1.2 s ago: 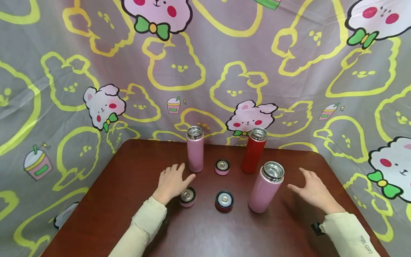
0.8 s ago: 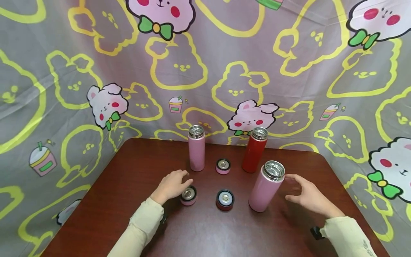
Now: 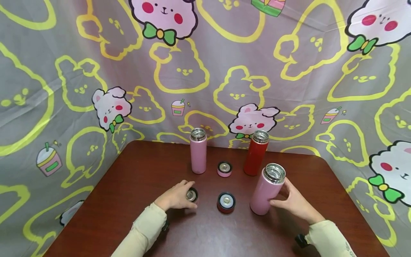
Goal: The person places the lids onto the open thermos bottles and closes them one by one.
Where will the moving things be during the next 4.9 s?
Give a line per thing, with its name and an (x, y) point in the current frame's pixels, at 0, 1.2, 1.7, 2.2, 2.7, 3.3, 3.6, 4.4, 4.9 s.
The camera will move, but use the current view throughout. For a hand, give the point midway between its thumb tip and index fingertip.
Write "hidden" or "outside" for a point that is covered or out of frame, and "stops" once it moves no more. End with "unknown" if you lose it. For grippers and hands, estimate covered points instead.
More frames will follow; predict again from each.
pink thermos lid with steel top: (191, 196) (193, 193) (202, 179) (212, 168) (221, 163) (226, 162) (229, 162) (234, 161) (237, 161)
left hand: (195, 195) (195, 195) (206, 179) (214, 168) (225, 164) (228, 162) (231, 162) (237, 160) (241, 162)

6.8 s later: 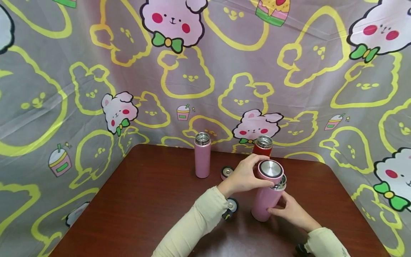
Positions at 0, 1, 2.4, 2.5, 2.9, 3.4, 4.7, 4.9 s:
pink thermos lid with steel top: (270, 172) (277, 174) (278, 174) (279, 174) (277, 174) stops

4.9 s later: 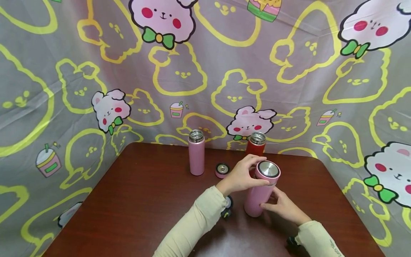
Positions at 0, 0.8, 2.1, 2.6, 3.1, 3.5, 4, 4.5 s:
left hand: (268, 171) (265, 170) (265, 169) (266, 167) (261, 165) (262, 170) (264, 172) (265, 172)

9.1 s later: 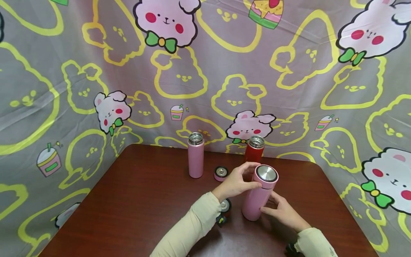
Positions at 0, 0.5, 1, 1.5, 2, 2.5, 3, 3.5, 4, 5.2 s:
left hand: (261, 175) (261, 174) (261, 173) (261, 173) (262, 172) (263, 169) (265, 168) (266, 167) (260, 168) (262, 174)

